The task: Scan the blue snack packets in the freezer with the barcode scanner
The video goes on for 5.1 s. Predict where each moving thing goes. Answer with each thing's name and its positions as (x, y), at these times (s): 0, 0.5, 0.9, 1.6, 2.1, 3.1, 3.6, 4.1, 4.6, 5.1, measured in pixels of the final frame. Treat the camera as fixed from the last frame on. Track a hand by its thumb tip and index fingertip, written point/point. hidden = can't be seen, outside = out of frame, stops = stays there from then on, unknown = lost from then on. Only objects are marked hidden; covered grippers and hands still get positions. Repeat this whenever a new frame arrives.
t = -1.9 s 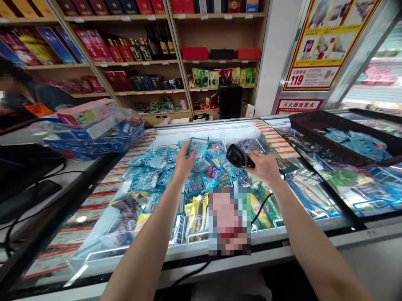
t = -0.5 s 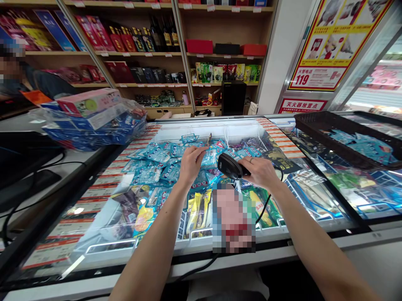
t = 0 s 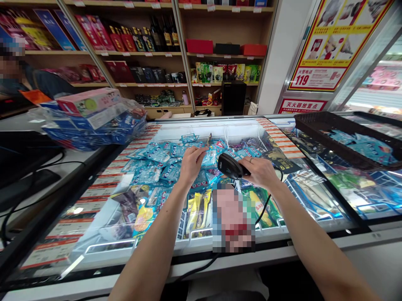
black handheld barcode scanner: (231, 166) (239, 158) (242, 156) (245, 153) (247, 150) (246, 151) (237, 160) (234, 162) stops
blue snack packet: (210, 156) (198, 157) hidden hidden hidden hidden hidden hidden hidden hidden
blue snack packet: hidden hidden hidden (219, 147) (219, 147) (220, 145) (208, 150) (211, 153) stops
left hand: (206, 154)/(210, 149) (195, 152)/(194, 146) (216, 168)/(216, 160) (208, 164)/(216, 160) (214, 158)/(216, 157) (223, 146)/(218, 141) (204, 152)/(204, 150) (206, 154)/(205, 152) stops
right hand: (240, 172)/(239, 164) (248, 165)/(248, 158) (250, 164)/(251, 156) (253, 161)/(255, 154) (254, 160)/(258, 153) (254, 160)/(255, 152) (247, 166)/(246, 159) (243, 169)/(243, 161) stops

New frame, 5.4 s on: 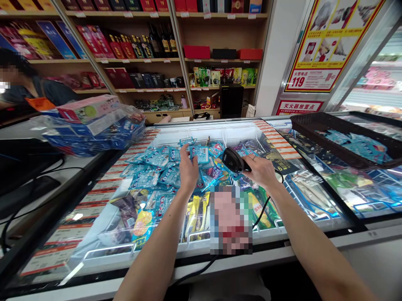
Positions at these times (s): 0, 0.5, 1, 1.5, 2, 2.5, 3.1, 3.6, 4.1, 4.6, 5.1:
black handheld barcode scanner: (234, 161) (236, 161) (241, 155) (246, 151) (245, 151) (236, 161) (233, 165) (232, 165) (232, 166) (235, 164) (238, 161)
blue snack packet: hidden hidden hidden (217, 151) (213, 153) (214, 156) (215, 158) (214, 158) (214, 158) (191, 151) (191, 151)
left hand: (197, 157)/(190, 145) (205, 165)/(207, 159) (216, 165)/(213, 158) (234, 171)/(226, 162) (215, 159)/(207, 148) (208, 157)/(210, 150) (209, 157)/(209, 148) (208, 157)/(209, 149) (208, 157)/(209, 150) (188, 152)/(187, 147) (200, 160)/(199, 153)
right hand: (244, 168)/(243, 160) (245, 167)/(244, 160) (248, 164)/(250, 157) (252, 160)/(255, 153) (252, 161)/(254, 154) (245, 168)/(244, 160) (242, 171)/(241, 164) (241, 172)/(241, 165) (241, 173)/(241, 165) (243, 170)/(242, 162) (247, 168)/(246, 161)

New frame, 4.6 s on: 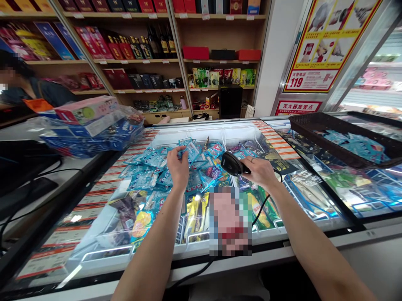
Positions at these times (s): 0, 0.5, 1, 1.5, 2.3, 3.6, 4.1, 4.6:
black handheld barcode scanner: (234, 165) (237, 161) (244, 154) (245, 153) (237, 162) (233, 167) stops
blue snack packet: (234, 165) (234, 165) (234, 165) (234, 164) (214, 159) stops
left hand: (186, 153)/(185, 148) (199, 161)/(198, 154) (205, 163)/(206, 159) (230, 166)/(226, 156) (210, 162)/(209, 155) stops
right hand: (242, 171)/(241, 163) (246, 169)/(245, 161) (251, 164)/(254, 156) (252, 162)/(255, 155) (245, 169)/(244, 161) (243, 173)/(241, 165) stops

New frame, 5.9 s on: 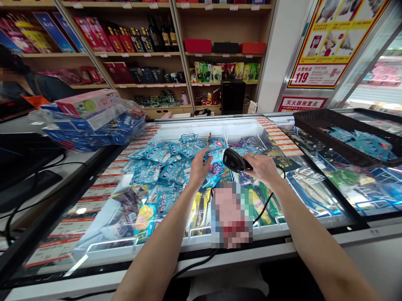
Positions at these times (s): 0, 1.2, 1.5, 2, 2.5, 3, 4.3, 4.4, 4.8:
black handheld barcode scanner: (236, 161) (246, 151) (251, 148) (259, 143) (256, 147) (248, 155) (241, 161) stops
blue snack packet: (215, 156) (195, 152) hidden hidden hidden hidden hidden hidden hidden
blue snack packet: hidden hidden (239, 153) (239, 153) (235, 151) hidden hidden hidden (217, 152)
left hand: (212, 158)/(212, 150) (199, 159)/(207, 155) (212, 159)/(215, 153) (233, 154)/(234, 147) (241, 156)/(234, 145) unknown
right hand: (244, 167)/(244, 160) (253, 160)/(256, 152) (258, 157)/(260, 150) (265, 153)/(269, 147) (262, 157)/(265, 150) (257, 163)/(256, 155) (250, 168)/(248, 160) stops

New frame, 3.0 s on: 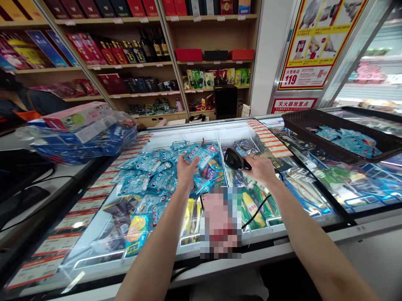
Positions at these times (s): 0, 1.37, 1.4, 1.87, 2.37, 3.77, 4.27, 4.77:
black handheld barcode scanner: (236, 160) (228, 166) (228, 166) (228, 166) (229, 164) (250, 147) (249, 147) (238, 155)
blue snack packet: (239, 162) (239, 162) (239, 162) (239, 162) (239, 162) (239, 162) (230, 157) (201, 157)
right hand: (244, 167)/(244, 160) (237, 173)/(236, 165) (237, 173)/(236, 165) (237, 173)/(236, 165) (239, 171)/(237, 163) (255, 157)/(259, 152) (254, 157)/(258, 152) (245, 164)/(247, 156)

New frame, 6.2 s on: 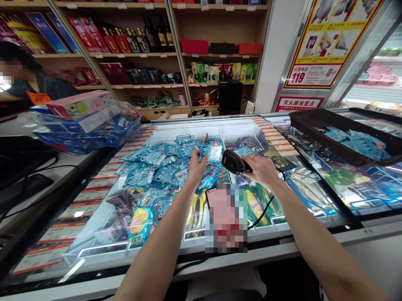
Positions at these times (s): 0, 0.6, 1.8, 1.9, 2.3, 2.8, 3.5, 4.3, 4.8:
black handheld barcode scanner: (234, 162) (239, 157) (260, 143) (261, 143) (258, 145) (252, 147) (228, 157) (226, 164) (224, 164)
blue snack packet: (212, 153) (201, 148) hidden hidden hidden hidden hidden hidden hidden
blue snack packet: hidden hidden (243, 149) (243, 149) (234, 153) (227, 152) (205, 154) stops
left hand: (209, 155)/(205, 151) (200, 152)/(188, 141) (232, 153)/(237, 146) (232, 155)/(245, 149) (230, 153)/(235, 149) (229, 154)/(224, 144) (199, 155)/(200, 150) stops
right hand: (243, 170)/(243, 161) (249, 164)/(248, 157) (264, 153)/(269, 148) (265, 153)/(269, 148) (263, 155)/(267, 150) (258, 157)/(261, 150) (238, 164)/(236, 155) (235, 170)/(233, 161) (233, 170)/(232, 161)

